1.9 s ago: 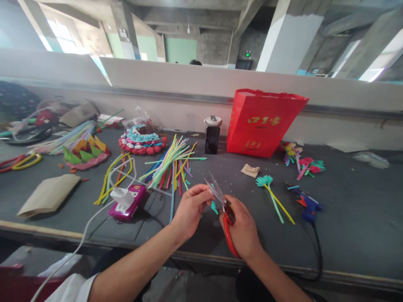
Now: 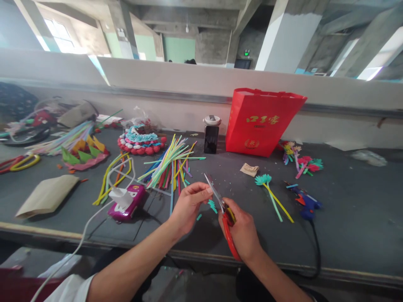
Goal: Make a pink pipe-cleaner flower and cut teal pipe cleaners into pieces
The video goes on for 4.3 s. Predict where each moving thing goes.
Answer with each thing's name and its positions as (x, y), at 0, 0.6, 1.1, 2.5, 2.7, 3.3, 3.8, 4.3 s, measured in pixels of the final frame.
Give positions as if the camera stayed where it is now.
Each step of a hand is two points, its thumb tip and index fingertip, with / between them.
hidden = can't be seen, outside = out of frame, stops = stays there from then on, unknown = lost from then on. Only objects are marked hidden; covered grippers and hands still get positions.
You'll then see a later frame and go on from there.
red and yellow handled scissors: (224, 211) (225, 212) (240, 195) (226, 214) stops
short teal pipe-cleaner piece: (211, 187) (211, 186) (220, 198) (213, 193) (212, 188) (213, 189) (213, 190) (215, 192)
left hand: (215, 192)/(212, 192) (215, 191)/(212, 193) (222, 206)/(221, 207) (213, 190)/(211, 196) (213, 190)/(211, 197) (214, 193)/(212, 195) stops
right hand: (223, 213)/(218, 205) (222, 213)/(218, 204) (226, 200)/(228, 187) (221, 212)/(221, 199) (220, 214)/(219, 201) (218, 214)/(216, 203) stops

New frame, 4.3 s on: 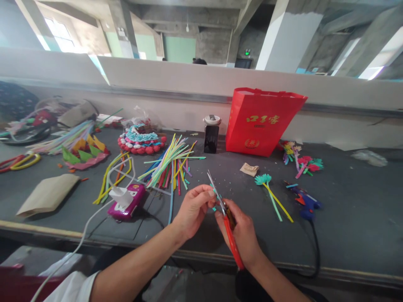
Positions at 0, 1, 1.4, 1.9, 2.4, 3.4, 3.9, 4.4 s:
red and yellow handled scissors: (225, 215) (224, 210) (230, 206) (230, 206) (241, 200) (227, 210) stops
left hand: (216, 192)/(213, 197) (216, 194)/(213, 197) (213, 192)/(211, 194) (208, 195)/(210, 197) (192, 179)/(195, 179) (213, 186)/(209, 190) (217, 190)/(212, 195) (217, 189)/(212, 193)
right hand: (217, 213)/(215, 204) (213, 207)/(213, 208) (220, 205)/(220, 198) (229, 207)/(227, 200) (233, 199)/(235, 195) (224, 210)/(222, 195) (225, 213)/(221, 199) (228, 213)/(221, 200)

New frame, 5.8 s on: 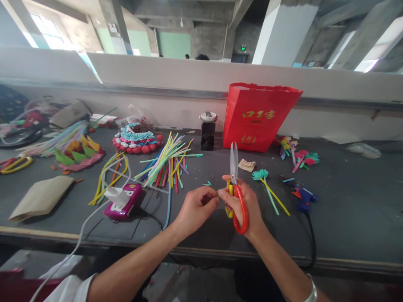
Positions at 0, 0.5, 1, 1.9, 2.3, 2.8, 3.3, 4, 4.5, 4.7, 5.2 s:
red and yellow handled scissors: (235, 185) (218, 201) (220, 202) (232, 190) (234, 186) (234, 187) (235, 191) (218, 204) stops
short teal pipe-cleaner piece: (218, 195) (204, 178) (206, 179) (209, 183) (217, 195) (218, 194) (211, 185) (206, 184) (206, 183) (206, 182) (204, 179)
left hand: (221, 199)/(218, 201) (206, 184)/(204, 185) (209, 187)/(206, 187) (213, 187)/(209, 192) (220, 200)/(218, 203) (223, 202)/(219, 206) (214, 190)/(211, 194) (209, 187)/(206, 189) (208, 185)/(205, 188) stops
right hand: (220, 189)/(224, 178) (219, 205)/(215, 189) (220, 205)/(215, 193) (221, 192)/(223, 182) (220, 191)/(223, 179) (222, 193)/(225, 180) (224, 192)/(228, 182) (220, 207)/(217, 192) (219, 206)/(216, 194) stops

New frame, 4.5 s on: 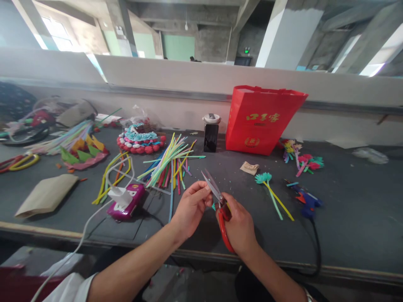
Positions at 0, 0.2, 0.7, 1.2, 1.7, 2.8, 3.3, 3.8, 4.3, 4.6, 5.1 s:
red and yellow handled scissors: (221, 206) (221, 205) (221, 207) (221, 208) (221, 208) (228, 202) (239, 189) (241, 188) (241, 188) (248, 187) (222, 208)
short teal pipe-cleaner piece: (210, 185) (210, 184) (207, 181) (210, 182) (210, 183) (212, 185) (221, 197) (222, 196) (224, 199) (222, 198) (211, 185)
left hand: (211, 187)/(209, 190) (211, 187)/(209, 190) (209, 186)/(207, 189) (212, 188)/(210, 191) (212, 189)/(211, 192) (214, 190)/(213, 194) (225, 204)/(222, 207) (227, 201)/(223, 206) (228, 204)/(223, 205) (224, 203)/(220, 204) (215, 191)/(211, 190)
right hand: (222, 209)/(219, 196) (222, 209)/(218, 197) (220, 207)/(219, 196) (221, 208)/(218, 196) (219, 209)/(218, 196) (223, 203)/(221, 193) (226, 194)/(227, 182) (226, 193)/(229, 182) (226, 195)/(230, 183) (232, 189)/(235, 181) (222, 211)/(219, 195)

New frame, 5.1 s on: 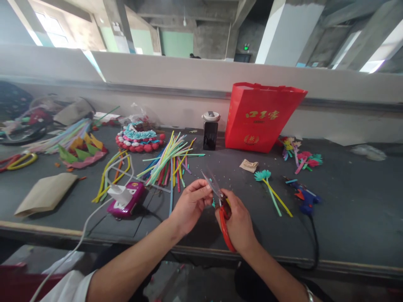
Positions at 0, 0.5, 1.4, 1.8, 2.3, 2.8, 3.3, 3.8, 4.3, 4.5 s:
red and yellow handled scissors: (222, 205) (223, 205) (223, 206) (229, 202) (250, 190) (248, 188) (233, 182) (224, 183) (213, 199) (212, 199)
short teal pipe-cleaner piece: hidden hidden hidden hidden hidden hidden hidden (195, 164) (204, 176) (203, 176)
left hand: (214, 188)/(211, 188) (214, 189)/(210, 189) (214, 188)/(210, 189) (215, 189)/(211, 191) (199, 180)/(199, 181) (179, 172)/(182, 174) (184, 171)/(184, 173) (192, 167)/(192, 172) (205, 179)/(203, 186) (205, 180)/(204, 185)
right hand: (221, 208)/(219, 192) (223, 208)/(218, 194) (223, 208)/(218, 195) (223, 201)/(222, 194) (241, 189)/(239, 185) (241, 189)/(238, 184) (225, 183)/(225, 177) (217, 182)/(218, 172) (213, 201)/(210, 184) (216, 204)/(211, 184)

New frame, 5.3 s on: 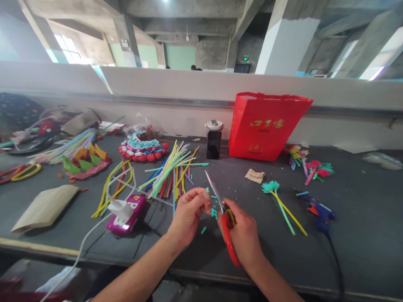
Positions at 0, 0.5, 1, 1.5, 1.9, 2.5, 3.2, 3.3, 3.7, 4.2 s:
red and yellow handled scissors: (224, 213) (221, 217) (235, 203) (244, 197) (240, 198) (230, 207) (221, 216) (221, 214) (220, 216) (221, 218)
short teal pipe-cleaner piece: (208, 190) (209, 192) (216, 197) (226, 210) (226, 210) (212, 194) (209, 192) (209, 192) (208, 192) (213, 193)
left hand: (210, 194)/(208, 198) (211, 195)/(209, 201) (217, 204)/(215, 206) (226, 215)/(222, 218) (230, 215)/(226, 215) (216, 199)/(213, 199) (214, 198)/(211, 200) stops
right hand: (224, 216)/(218, 202) (223, 218)/(217, 202) (225, 206)/(226, 193) (229, 200)/(230, 188) (226, 201)/(229, 190) (226, 207)/(227, 192) (229, 222)/(220, 201) stops

